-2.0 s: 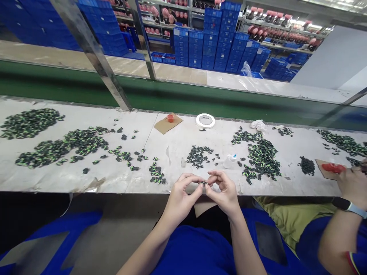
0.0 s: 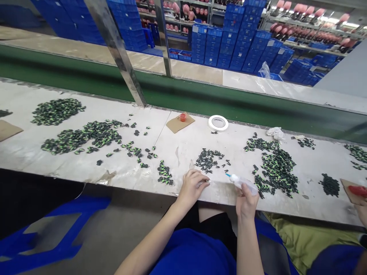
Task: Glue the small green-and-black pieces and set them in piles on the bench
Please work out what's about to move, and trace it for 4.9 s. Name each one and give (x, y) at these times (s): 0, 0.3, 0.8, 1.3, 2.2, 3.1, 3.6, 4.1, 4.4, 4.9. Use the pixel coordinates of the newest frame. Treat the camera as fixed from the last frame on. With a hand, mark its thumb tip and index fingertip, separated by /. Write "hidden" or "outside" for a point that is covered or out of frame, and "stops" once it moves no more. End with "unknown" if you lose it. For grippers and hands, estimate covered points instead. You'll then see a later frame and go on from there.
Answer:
white glue bottle with blue tip: (243, 184) (231, 183) (227, 182) (225, 182) (246, 173) (243, 168) stops
small green-and-black piece: (207, 180) (205, 181) (205, 181) (205, 181) (206, 182) (205, 181) (204, 178) (204, 177) (204, 180) (213, 192)
tiny black insert: hidden hidden hidden hidden hidden (225, 171) (209, 175) (206, 176) hidden hidden
left hand: (208, 183)/(210, 181) (204, 183)/(207, 180) (203, 181)/(204, 178) (203, 182)/(204, 179) (203, 182)/(205, 179) (201, 180)/(204, 180) (200, 178)/(203, 176) (200, 178)/(205, 177) (202, 181)/(207, 181) (206, 190)/(214, 191)
right hand: (241, 182)/(241, 183) (232, 176)/(231, 186) (226, 175)/(226, 186) (224, 174)/(225, 186) (242, 174)/(249, 175) (227, 170)/(224, 171) (210, 178)/(207, 173) (206, 180)/(202, 178) (206, 182)/(203, 180) (214, 195)/(208, 192)

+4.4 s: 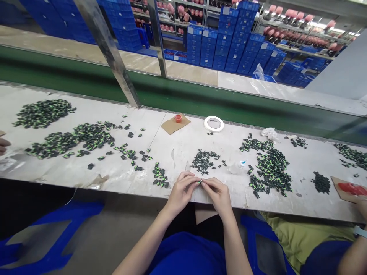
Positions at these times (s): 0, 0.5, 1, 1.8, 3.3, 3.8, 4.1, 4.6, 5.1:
white glue bottle with blue tip: (238, 167) (238, 167) (238, 167) (238, 167) (247, 179) (241, 186) (235, 186) (218, 184) (217, 182)
small green-and-black piece: (200, 181) (208, 194) (209, 197) (213, 197) hidden hidden hidden hidden hidden
left hand: (197, 182)/(202, 182) (201, 191)/(210, 192) (205, 198)/(209, 196) (208, 198)/(213, 195) (198, 183)/(201, 187) (185, 180)/(200, 179) (196, 182)/(199, 182) (194, 182)/(196, 181) (194, 183)/(196, 181)
right hand: (202, 183)/(199, 181) (210, 196)/(203, 193) (211, 202)/(204, 198) (214, 199)/(211, 201) (244, 181)/(246, 183) (246, 182)/(242, 187) (239, 181)/(234, 184) (217, 177)/(216, 186) (217, 176)/(218, 188)

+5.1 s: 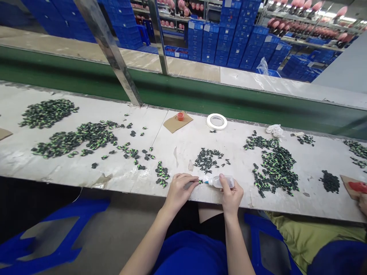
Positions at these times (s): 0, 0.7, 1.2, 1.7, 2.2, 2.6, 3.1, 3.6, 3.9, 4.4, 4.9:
white glue bottle with blue tip: (221, 182) (222, 182) (242, 170) (236, 169) stops
small green-and-black piece: (201, 181) (201, 182) (201, 182) (199, 178) (198, 178) (199, 180) (207, 186) (210, 196) (211, 194) (212, 193) hidden
tiny black insert: hidden hidden hidden (212, 173) (205, 176) (201, 180) hidden hidden hidden hidden hidden
left hand: (198, 182)/(199, 180) (198, 182)/(199, 181) (201, 185)/(202, 179) (196, 180)/(199, 178) (195, 179)/(198, 176) (196, 181)/(199, 180) (205, 190)/(209, 186) (208, 198)/(212, 196) (208, 198)/(211, 194) (209, 193)/(214, 193) (165, 168)/(164, 168)
right hand: (221, 175)/(222, 188) (221, 175)/(222, 187) (233, 172)/(245, 170) (212, 178)/(211, 174) (207, 177)/(203, 174) (201, 183)/(199, 181) (209, 193)/(211, 181) (212, 199)/(214, 185) (211, 199)/(214, 186) (213, 196)/(216, 182) (237, 175)/(249, 169)

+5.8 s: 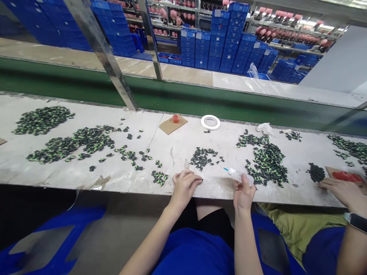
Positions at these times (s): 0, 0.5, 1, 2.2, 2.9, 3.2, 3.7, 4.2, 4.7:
white glue bottle with blue tip: (239, 176) (222, 179) (220, 179) (235, 173) (232, 164) stops
small green-and-black piece: (201, 180) (201, 180) (200, 179) (201, 180) (200, 180) (200, 180) (200, 180) (201, 181) (207, 184)
left hand: (199, 180)/(202, 182) (198, 181)/(199, 181) (198, 181)/(199, 180) (198, 182)/(199, 180) (197, 166)/(201, 167) (197, 168)/(199, 171) (207, 185)/(209, 178) (199, 180)/(203, 181) (203, 183)/(207, 184)
right hand: (242, 173)/(241, 180) (221, 173)/(222, 182) (219, 173)/(221, 183) (233, 171)/(234, 172) (225, 175)/(237, 170) (213, 177)/(214, 176) (213, 181)/(211, 182) (208, 181)/(206, 181) (209, 185)/(207, 184)

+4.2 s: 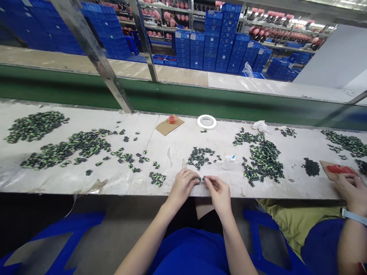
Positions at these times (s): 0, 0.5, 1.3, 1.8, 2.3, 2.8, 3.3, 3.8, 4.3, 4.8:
white glue bottle with blue tip: (229, 162) (229, 162) (229, 162) (229, 162) (229, 162) (229, 162) (225, 169) (221, 173) (215, 173) (215, 173)
small green-and-black piece: (199, 180) (204, 182) (208, 188) (209, 185) hidden hidden hidden hidden hidden hidden
left hand: (197, 179)/(200, 179) (201, 181)/(204, 182) (206, 188)/(207, 187) (208, 187)/(208, 177) (154, 167)/(157, 166) (158, 165)/(160, 167) (198, 180)/(197, 183) (193, 181)/(196, 178) stops
right hand: (205, 179)/(203, 179) (206, 183)/(205, 183) (210, 190)/(212, 174) (212, 187)/(212, 175) (240, 171)/(251, 162) (222, 164)/(229, 161) (218, 174)/(221, 165) (218, 177)/(220, 174) (214, 168)/(216, 176) (215, 168)/(216, 176)

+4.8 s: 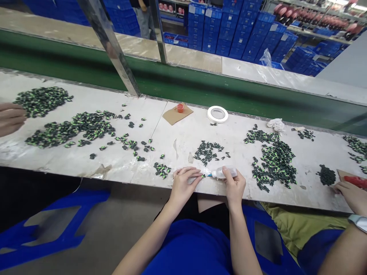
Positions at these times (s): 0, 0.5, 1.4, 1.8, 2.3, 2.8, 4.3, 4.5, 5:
white glue bottle with blue tip: (224, 173) (224, 173) (244, 164) stops
small green-and-black piece: (203, 176) (203, 176) (203, 175) (203, 175) (203, 175) (206, 176) (218, 189) (220, 188) (217, 187)
left hand: (201, 177)/(202, 174) (200, 177)/(201, 175) (195, 157)/(200, 158) (200, 159)/(203, 161) (206, 178)/(209, 170) (201, 176)/(207, 175) (213, 191)/(218, 190) (215, 188)/(219, 187) (214, 186)/(219, 182)
right hand: (224, 168)/(224, 176) (223, 167)/(223, 176) (235, 163)/(251, 159) (229, 180)/(243, 176) (224, 173)/(222, 175) (215, 178)/(214, 175) (217, 190)/(218, 178) (224, 187)/(220, 179) (220, 188)/(219, 180)

